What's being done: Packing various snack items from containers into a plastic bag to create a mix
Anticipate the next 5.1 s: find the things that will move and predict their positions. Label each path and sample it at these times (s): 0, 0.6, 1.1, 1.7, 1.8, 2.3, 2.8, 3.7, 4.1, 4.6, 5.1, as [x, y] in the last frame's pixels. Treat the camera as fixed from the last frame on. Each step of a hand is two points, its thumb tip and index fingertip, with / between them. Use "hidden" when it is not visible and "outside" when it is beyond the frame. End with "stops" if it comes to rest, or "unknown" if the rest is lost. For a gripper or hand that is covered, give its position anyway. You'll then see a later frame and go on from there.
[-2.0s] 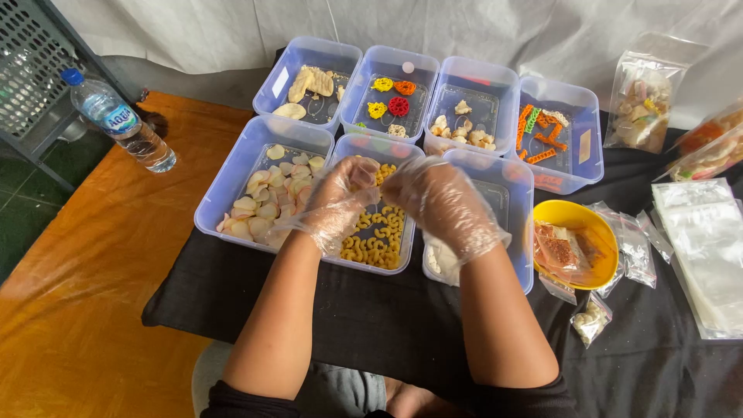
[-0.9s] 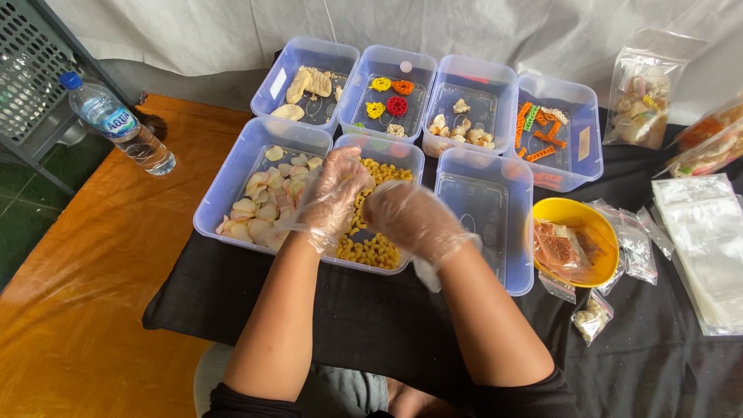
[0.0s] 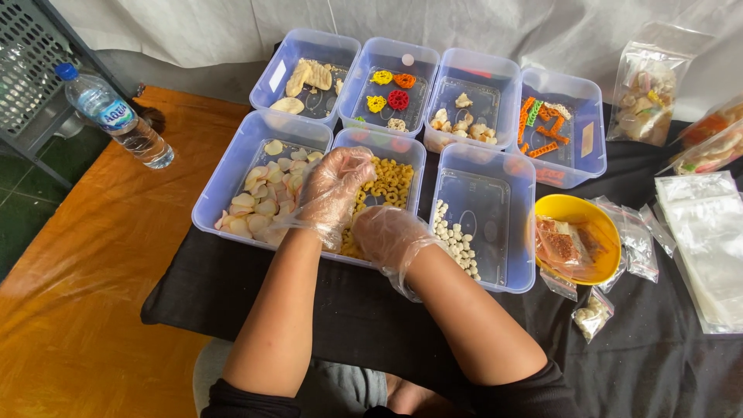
small zip bag for macaroni: [354, 172] [373, 187] [346, 177] [349, 172] [352, 172] [373, 183] [352, 174] [362, 176] [376, 189] [370, 189] [370, 191]
small empty zip bag: hidden hidden hidden [629, 178] [629, 178] [629, 178] [629, 178] [629, 178] [629, 178] [615, 192] [607, 200]
left hand: [373, 166]/[366, 155] [381, 178]/[381, 165] [357, 155]/[362, 164] [372, 164]/[361, 150] [370, 165]/[363, 151] [401, 187]/[387, 170] [372, 163]/[362, 155] [383, 179]/[368, 163] [399, 203]/[389, 178] [391, 192]/[381, 172] [385, 198]/[376, 177]
right hand: [365, 235]/[370, 231] [376, 160]/[377, 160] [367, 245]/[366, 234] [361, 239]/[374, 230] [362, 234]/[378, 234] [391, 163]/[392, 169] [377, 189]/[381, 184] [384, 193]/[388, 200] [389, 167]/[389, 162] [585, 167]/[622, 136] [597, 197]/[617, 196]

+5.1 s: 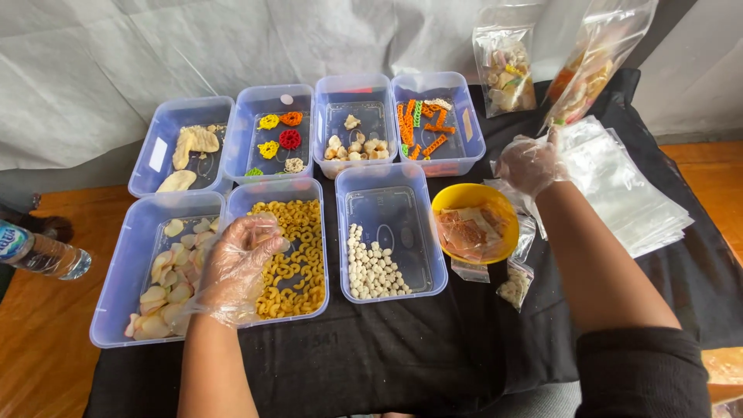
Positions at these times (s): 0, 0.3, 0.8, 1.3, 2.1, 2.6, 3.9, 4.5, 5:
small zip bag for macaroni: [267, 240] [269, 239] [267, 240] [206, 230] [234, 218] [231, 223] [231, 219] [230, 220] [244, 219]
small empty zip bag: [502, 170] [525, 199] [562, 233] [552, 228] stops
left hand: [284, 243]/[270, 225] [286, 239]/[271, 223] [279, 237]/[270, 225] [180, 216]/[174, 203] [251, 208]/[235, 194] [228, 198]/[237, 201] [234, 198]/[238, 198] [233, 201]/[237, 203] [252, 211]/[249, 204]
right hand: [493, 169]/[509, 163] [517, 203]/[516, 204] [582, 255]/[583, 242] [296, 278]/[283, 244] [258, 214]/[257, 219] [270, 235]/[265, 235] [262, 226]/[258, 224] [279, 240]/[291, 247] [251, 194]/[254, 191]

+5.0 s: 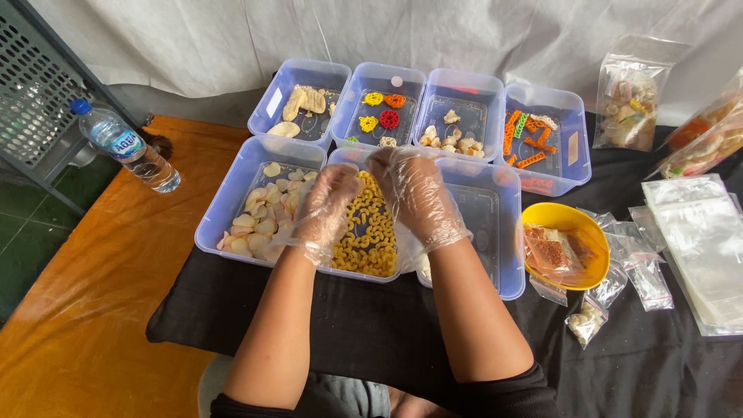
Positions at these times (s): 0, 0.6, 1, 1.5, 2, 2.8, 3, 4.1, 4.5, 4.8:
small zip bag for macaroni: [349, 186] [332, 182] [354, 193] [334, 187] [328, 177] [356, 192] [356, 189] [361, 198] [336, 181] [336, 182]
left hand: [359, 181]/[357, 174] [347, 172]/[337, 166] [375, 202]/[365, 183] [336, 168]/[332, 167] [347, 183]/[336, 164] [375, 202]/[370, 189] [367, 187]/[369, 181] [378, 213]/[371, 192] [354, 179]/[347, 166] [358, 189]/[343, 163]
right hand: [370, 164]/[369, 163] [367, 230]/[369, 232] [373, 163]/[372, 162] [352, 259]/[365, 250] [371, 222]/[366, 223] [363, 168]/[356, 164] [372, 158]/[365, 157] [373, 182]/[369, 178] [362, 246]/[365, 246] [365, 237]/[364, 238]

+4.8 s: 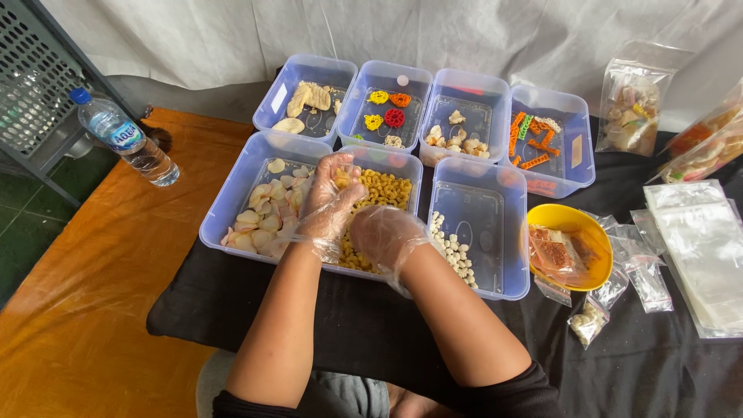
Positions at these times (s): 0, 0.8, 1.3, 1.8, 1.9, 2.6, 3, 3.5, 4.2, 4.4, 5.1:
small zip bag for macaroni: [344, 178] [349, 180] [344, 180] [351, 183] [353, 184] [337, 175] [339, 179] [361, 189] [380, 194] [377, 193] [373, 198]
left hand: [365, 185]/[350, 159] [362, 174]/[360, 170] [368, 184]/[354, 163] [368, 187]/[359, 163] [369, 186]/[361, 163] [364, 177]/[348, 162] [362, 179]/[348, 163] [387, 204]/[373, 193] [381, 190]/[386, 185] [381, 191]/[383, 188] [384, 192]/[387, 182]
right hand: [369, 233]/[368, 235] [379, 219]/[387, 224] [348, 244]/[350, 244] [372, 189]/[372, 202] [372, 186]/[370, 194] [371, 252]/[372, 251] [368, 219]/[373, 228] [369, 172]/[363, 167] [386, 188]/[382, 186] [386, 179]/[383, 183] [375, 184]/[379, 176]

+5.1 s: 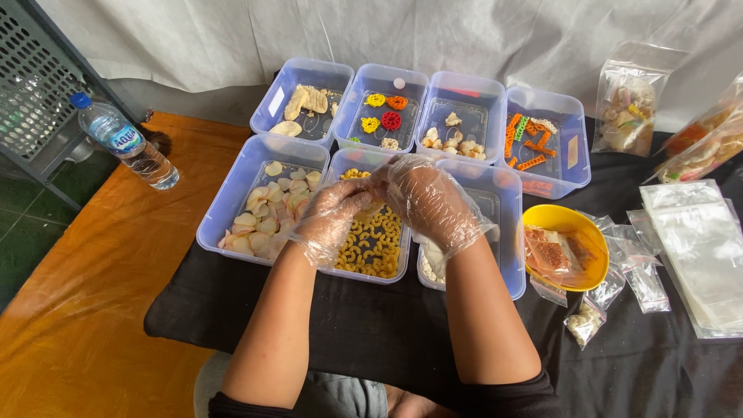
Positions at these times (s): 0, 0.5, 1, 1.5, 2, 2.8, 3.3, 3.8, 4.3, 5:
small zip bag for macaroni: [370, 201] [374, 200] [368, 191] [368, 194] [360, 191] [353, 196] [424, 234] [576, 317] [571, 327] [565, 321]
left hand: [381, 194]/[385, 184] [377, 196]/[381, 181] [367, 184]/[367, 175] [363, 183]/[364, 176] [348, 173]/[351, 171] [337, 180]/[347, 182] [307, 168]/[339, 165] [319, 170]/[346, 170] [322, 171]/[349, 173] [326, 175]/[350, 176]
right hand: [372, 186]/[376, 179] [374, 197]/[371, 186] [392, 175]/[393, 163] [372, 183]/[373, 179] [368, 181]/[368, 176] [359, 186]/[366, 180] [427, 239]/[443, 223] [603, 298]/[605, 305] [547, 346]/[570, 313] [684, 309]/[742, 284]

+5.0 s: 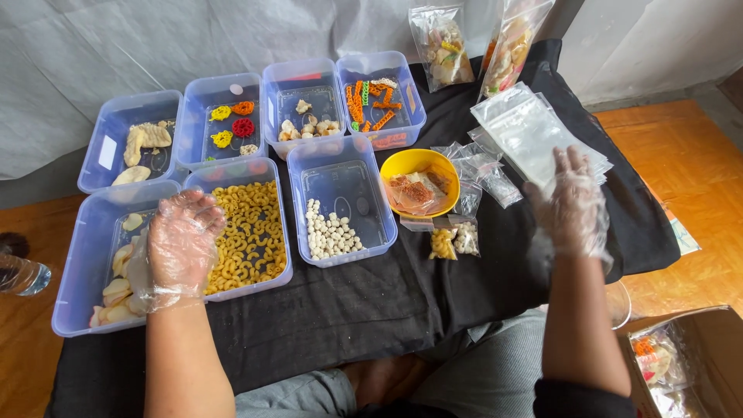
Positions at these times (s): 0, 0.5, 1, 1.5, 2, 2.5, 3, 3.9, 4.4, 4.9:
large clear zip bag: [539, 138] [541, 145] [289, 225] [281, 188] [206, 155] [254, 87] [263, 96] [230, 68] [240, 93] [245, 109]
left hand: [165, 202]/[196, 193] [170, 209]/[197, 198] [170, 212]/[186, 177] [176, 203]/[204, 184] [180, 201]/[195, 174] [299, 173]/[287, 160] [301, 158]/[284, 162] [270, 134]/[267, 155] [320, 164]/[310, 173] [211, 123]/[144, 89]
right hand: [521, 190]/[549, 153] [551, 176]/[555, 179] [329, 220]/[304, 214] [293, 131]/[284, 110] [181, 212]/[205, 198] [265, 165]/[299, 163] [281, 157]/[302, 158] [266, 131]/[247, 99] [275, 103]/[258, 79] [282, 124]/[254, 97]

